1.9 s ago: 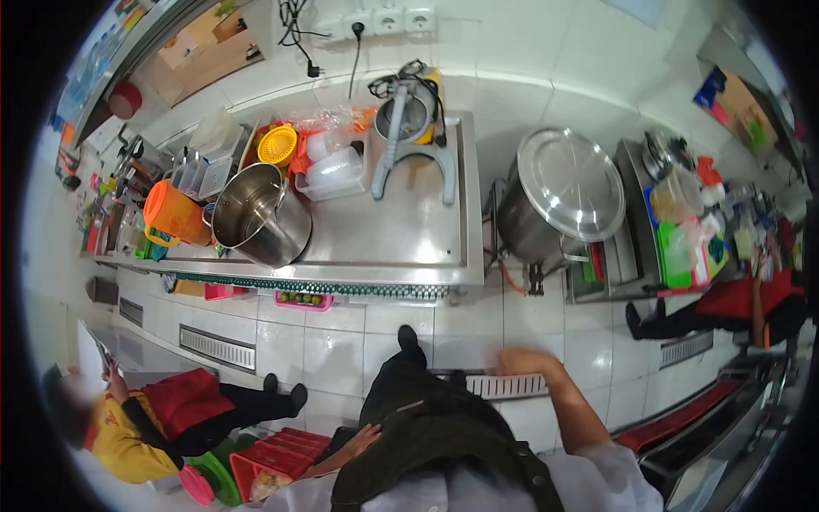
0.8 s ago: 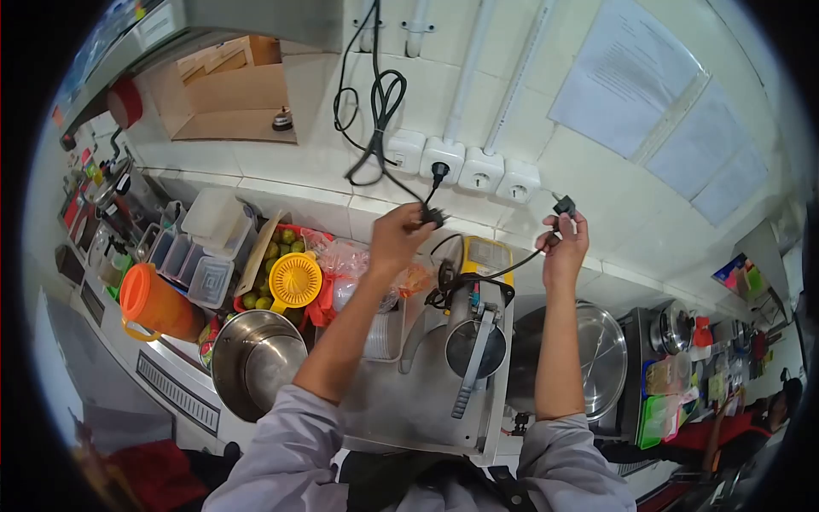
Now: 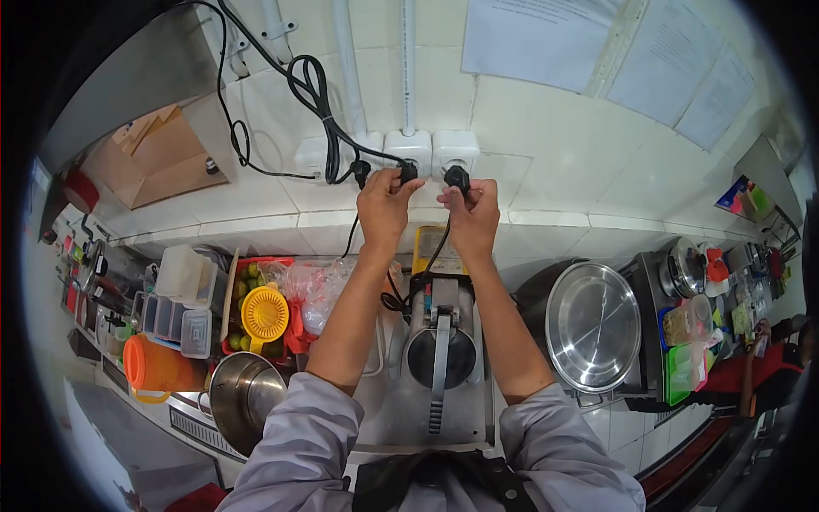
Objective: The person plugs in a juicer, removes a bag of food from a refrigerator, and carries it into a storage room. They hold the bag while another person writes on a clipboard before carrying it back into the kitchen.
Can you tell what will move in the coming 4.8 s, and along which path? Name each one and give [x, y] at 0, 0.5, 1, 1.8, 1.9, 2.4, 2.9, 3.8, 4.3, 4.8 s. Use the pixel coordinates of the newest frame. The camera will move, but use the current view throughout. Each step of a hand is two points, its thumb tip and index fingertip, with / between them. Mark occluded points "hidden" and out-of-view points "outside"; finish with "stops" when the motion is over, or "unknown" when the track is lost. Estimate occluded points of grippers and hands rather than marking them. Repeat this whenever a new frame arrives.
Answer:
black plug of the yellow appliance: [457, 178] [451, 244] [453, 201] [454, 170] stops
left hand: [421, 180]/[400, 170] [416, 179]/[403, 166] [413, 174]/[391, 170] [439, 212]/[434, 202] [440, 214]/[436, 206] [388, 300]/[387, 295] [403, 360]/[400, 338] [362, 509]/[360, 503] [246, 468]/[246, 463] [234, 445]/[233, 441]
right hand: [452, 189]/[465, 188] [449, 256]/[463, 252] [449, 213]/[463, 214] [452, 181]/[465, 181] [447, 180]/[461, 179] [461, 189]/[482, 208] [470, 366]/[475, 343] [467, 433]/[473, 413] [450, 443]/[460, 431] [343, 392]/[341, 380]

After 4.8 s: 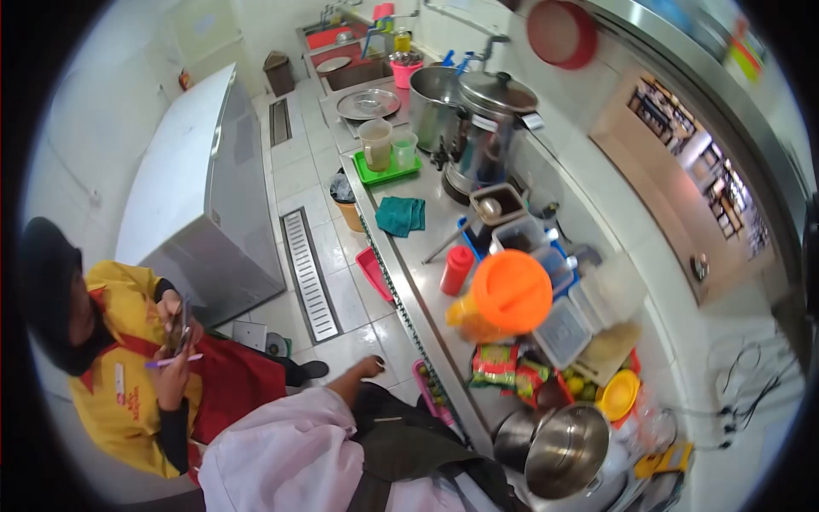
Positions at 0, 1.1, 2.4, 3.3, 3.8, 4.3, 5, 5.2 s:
round steel pot lid: [367, 104] [362, 94] [451, 94] [454, 90] stops
left hand: [384, 372]/[383, 364] [340, 113]/[339, 115] [424, 77]/[429, 68] [310, 135]/[313, 138] [312, 148]/[312, 149] [300, 159]/[302, 162] [301, 167]/[304, 170] [287, 191]/[290, 196]
right hand: [564, 467]/[570, 459] [387, 197]/[403, 190] [285, 214]/[290, 220] [261, 220]/[263, 223] [246, 199]/[248, 205] [251, 195]/[255, 200] [225, 192]/[227, 196] [180, 220]/[180, 223]

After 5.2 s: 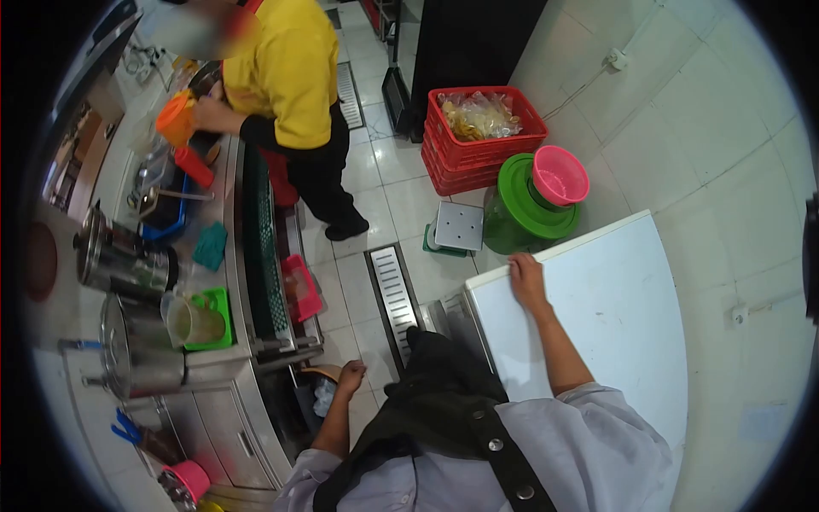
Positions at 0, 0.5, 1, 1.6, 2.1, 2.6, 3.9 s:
clear bag of pale yellow food: [468, 125] [468, 125] [474, 109] [475, 102] [513, 131] [478, 104] [473, 118]
left hand: [365, 367]/[363, 363] [387, 259]/[384, 258] [466, 106]/[462, 96] [494, 90]/[498, 94] [456, 96]/[450, 87] [460, 97]/[459, 98] [466, 110]/[464, 109]
right hand: [510, 265]/[509, 261] [519, 257]/[524, 253] [498, 256]/[504, 261] [487, 102]/[501, 100] [513, 119]/[511, 122] [482, 105]/[481, 106] [488, 112]/[488, 112]

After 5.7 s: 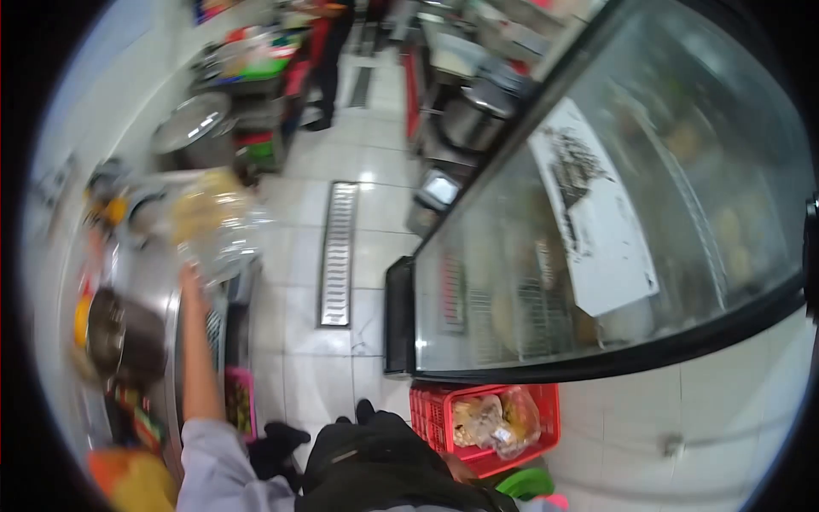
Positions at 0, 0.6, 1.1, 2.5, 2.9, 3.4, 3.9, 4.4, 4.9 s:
large clear bag of yellow chicken pieces: [215, 221] hidden hidden hidden hidden hidden hidden hidden [155, 227]
glass refrigerator door: [601, 218] [619, 218] [619, 209] [598, 153] stops
clear lidded container of beige rolls: hidden hidden hidden [614, 157] [616, 173] [593, 177] [540, 297] [564, 307] [564, 307]
translucent tub of yellow chicken: hidden hidden hidden [642, 195] [642, 195] [642, 195] [640, 200] [618, 204] [564, 192]
translucent rectangular lid: hidden hidden hidden [647, 197] [647, 197] [647, 197] [647, 201] [632, 202] [573, 194]
left hand: [192, 260]/[202, 260] [203, 230]/[205, 233] [338, 145]/[337, 150] [612, 132]/[621, 132] [589, 150]/[606, 131] [568, 136]/[589, 132] [622, 192]/[637, 192] [616, 179]/[625, 176] [536, 132]/[538, 129]
right hand: [433, 460]/[429, 460] [445, 185]/[451, 186] [435, 179]/[443, 185] [565, 237]/[566, 242] [653, 226]/[639, 231] [591, 178]/[607, 224] [528, 281]/[524, 318] [554, 247]/[557, 262] [540, 187]/[561, 211]

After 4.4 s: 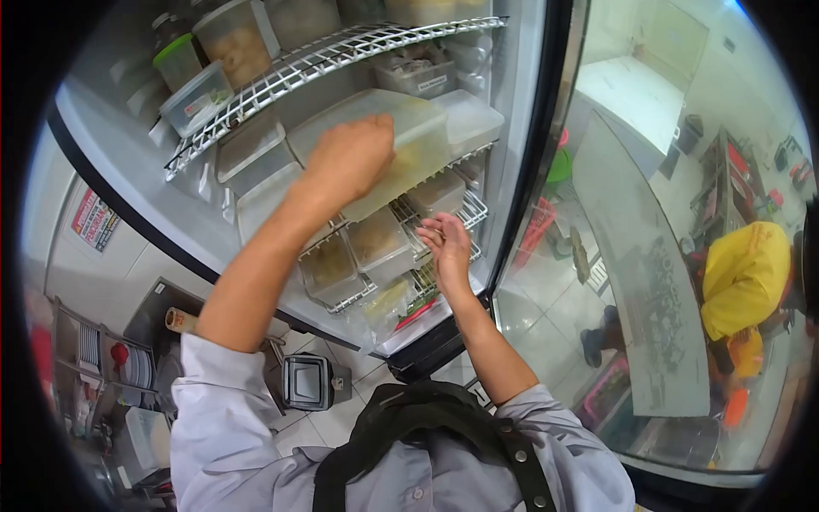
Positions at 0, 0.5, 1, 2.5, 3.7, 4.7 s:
translucent tub of yellow chicken: [377, 151] [415, 229] [461, 480] outside outside outside
translucent rectangular lid: [369, 132] [415, 216] [479, 473] outside outside outside
left hand: [388, 153]/[377, 139] [385, 300]/[381, 297] outside outside outside outside
right hand: [451, 223]/[447, 215] [483, 259]/[469, 225] [466, 484]/[491, 458] outside outside outside

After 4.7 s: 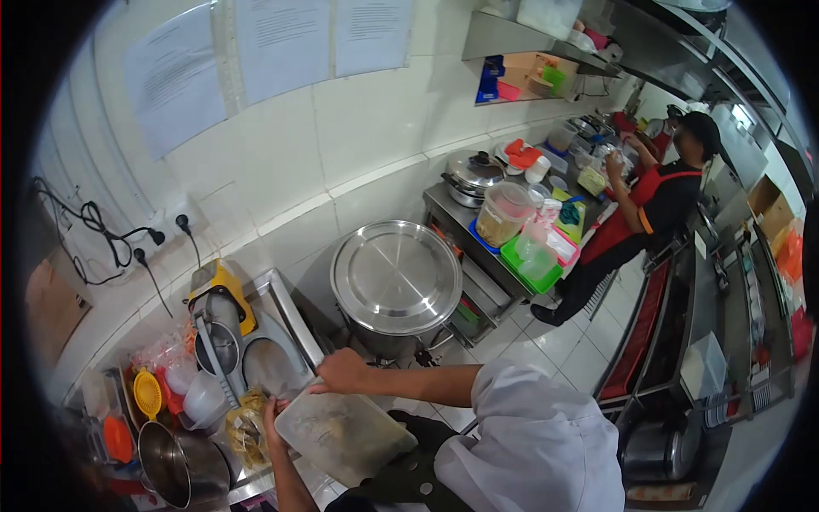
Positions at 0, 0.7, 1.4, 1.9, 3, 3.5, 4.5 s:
translucent tub of yellow chicken: [346, 438] [312, 424] [328, 414] stops
translucent rectangular lid: [346, 435] [316, 433] [300, 305] [298, 296] [349, 353] [345, 406] [345, 406]
small yellow-stained plastic bag of food: hidden hidden [341, 442] [341, 442] [264, 414] [327, 377] [573, 246]
left hand: [271, 397]/[286, 403] [268, 410]/[275, 403] [291, 491]/[281, 489] [281, 494]/[286, 494] [264, 426]/[268, 409] [360, 405]/[341, 378] [438, 365]/[428, 356]
right hand: [311, 396]/[329, 377] [349, 401]/[339, 394] [326, 288]/[331, 277] [323, 295]/[328, 286] [386, 331]/[379, 319] [375, 388]/[366, 369] [586, 259]/[581, 257]

